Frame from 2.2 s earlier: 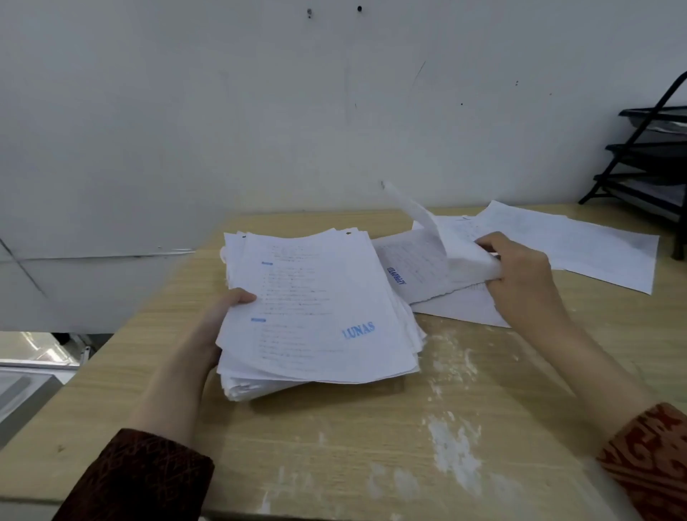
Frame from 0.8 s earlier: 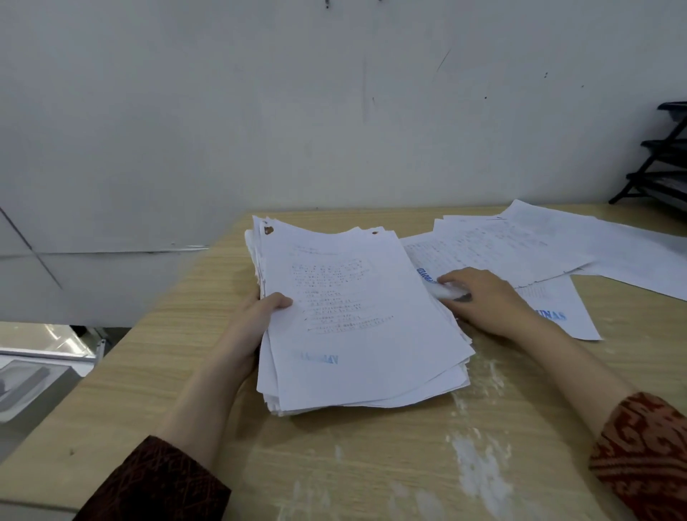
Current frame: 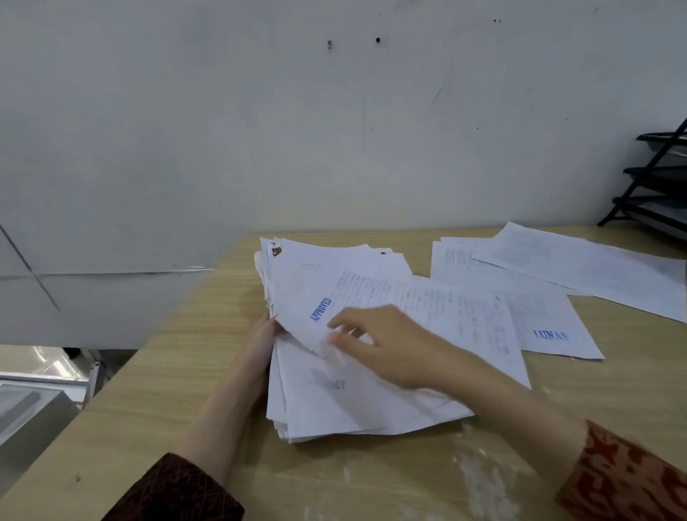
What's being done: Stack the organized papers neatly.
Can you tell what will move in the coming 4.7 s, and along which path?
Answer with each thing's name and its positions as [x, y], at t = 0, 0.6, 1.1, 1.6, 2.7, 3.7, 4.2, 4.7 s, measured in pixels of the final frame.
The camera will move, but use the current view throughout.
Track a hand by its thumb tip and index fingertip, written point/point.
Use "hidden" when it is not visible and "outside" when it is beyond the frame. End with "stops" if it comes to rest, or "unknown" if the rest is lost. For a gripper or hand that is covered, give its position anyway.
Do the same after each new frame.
text sheet stamped APPROVED: [419, 322] [405, 316] [400, 329] [359, 349] [360, 331] hidden hidden hidden
printed sheet stamped LUNAS: [517, 299] [517, 299] [517, 299] [517, 299] [521, 303] [378, 323] [370, 323] [370, 323]
lined form stamped APPROVED: hidden hidden hidden hidden hidden [505, 277] [510, 269] [492, 262]
left hand: [283, 320]/[296, 313] [294, 320]/[303, 317] [299, 322]/[307, 310] [309, 317]/[307, 304] [307, 321]/[305, 298] [306, 306]/[310, 307] [310, 317]/[302, 305] [308, 317]/[306, 302]
right hand: [327, 334]/[324, 323] [448, 267]/[444, 270] [413, 229]/[400, 247] [290, 283]/[275, 271] [451, 327]/[462, 294] [350, 403]/[318, 368] [454, 277]/[470, 258] [490, 263]/[478, 258]

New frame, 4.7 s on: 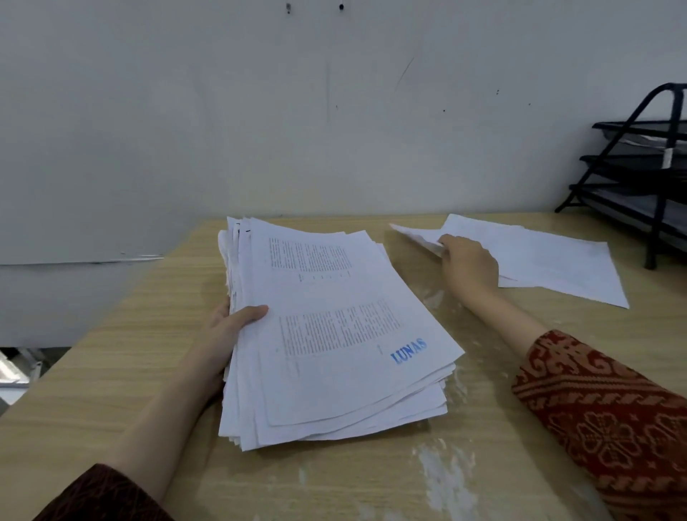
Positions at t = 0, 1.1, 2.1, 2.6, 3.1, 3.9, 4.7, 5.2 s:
lined form stamped APPROVED: [456, 247] [329, 344] stops
printed sheet stamped LUNAS: [537, 256] [369, 264] [368, 271] [369, 252] [433, 350] [437, 270] [360, 332] [361, 319]
left hand: [266, 307]/[264, 291] [272, 311]/[265, 296] [270, 309]/[261, 289] [271, 310]/[265, 294] [271, 310]/[264, 299] [270, 310]/[263, 292] [277, 309]/[265, 314] [270, 306]/[261, 295]
right hand: [455, 248]/[444, 243] [382, 286]/[370, 274] [373, 313]/[355, 285] [450, 249]/[438, 247] [348, 288]/[336, 298] [475, 199]/[474, 200] [431, 341]/[426, 347] [435, 299]/[430, 280]

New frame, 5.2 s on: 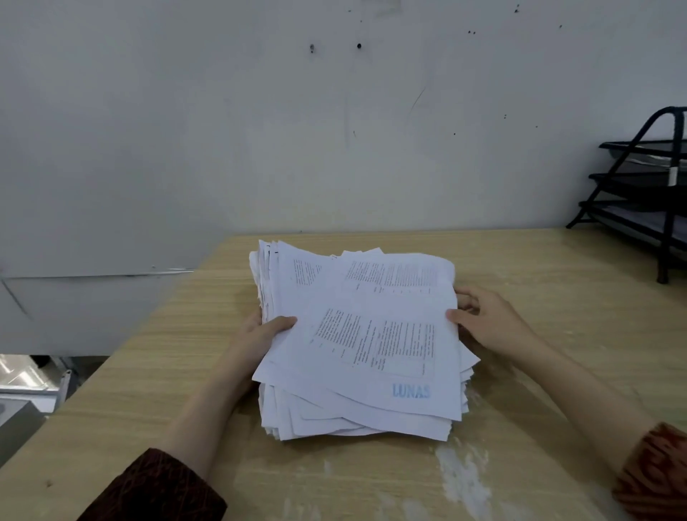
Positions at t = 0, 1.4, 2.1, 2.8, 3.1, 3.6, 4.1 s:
thick stack of white papers: [356, 346] [389, 233] [419, 257] [417, 264] [424, 265] [414, 267] [408, 257]
printed sheet stamped LUNAS: [378, 328] [403, 223] [423, 257] [422, 267] [428, 269] [421, 267] [413, 260]
left hand: [295, 314]/[286, 303] [313, 246]/[295, 218] [348, 147]/[306, 138] [359, 177]/[326, 160] [365, 169]/[334, 148] [356, 178]/[343, 168] [355, 195]/[330, 182]
right hand: [448, 309]/[443, 291] [467, 233]/[476, 197] [516, 159]/[518, 136] [313, 92]/outside [323, 163]/[319, 73] [446, 74]/[432, 65] [479, 207]/[490, 184]

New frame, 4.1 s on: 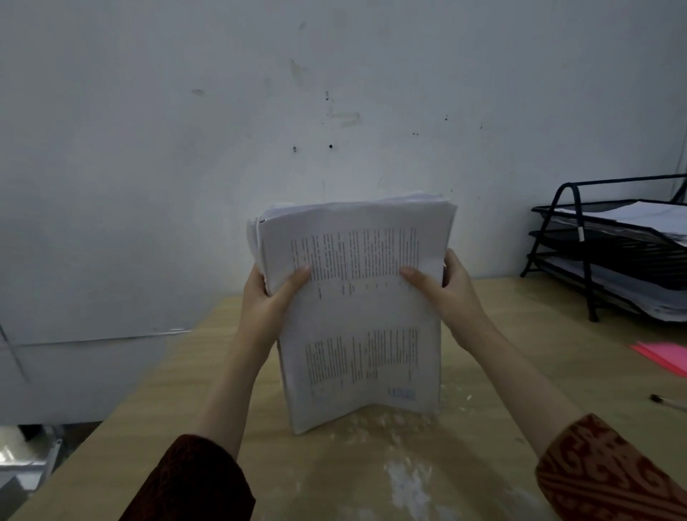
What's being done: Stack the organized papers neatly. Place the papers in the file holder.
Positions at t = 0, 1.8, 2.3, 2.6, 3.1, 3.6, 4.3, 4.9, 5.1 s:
thick stack of white papers: [356, 309] outside outside outside outside [680, 262] [669, 261] stops
printed sheet stamped LUNAS: [360, 312] outside outside outside outside outside hidden hidden hidden
left hand: [311, 267]/[297, 257] outside unknown
right hand: [403, 270]/[415, 252] outside unknown

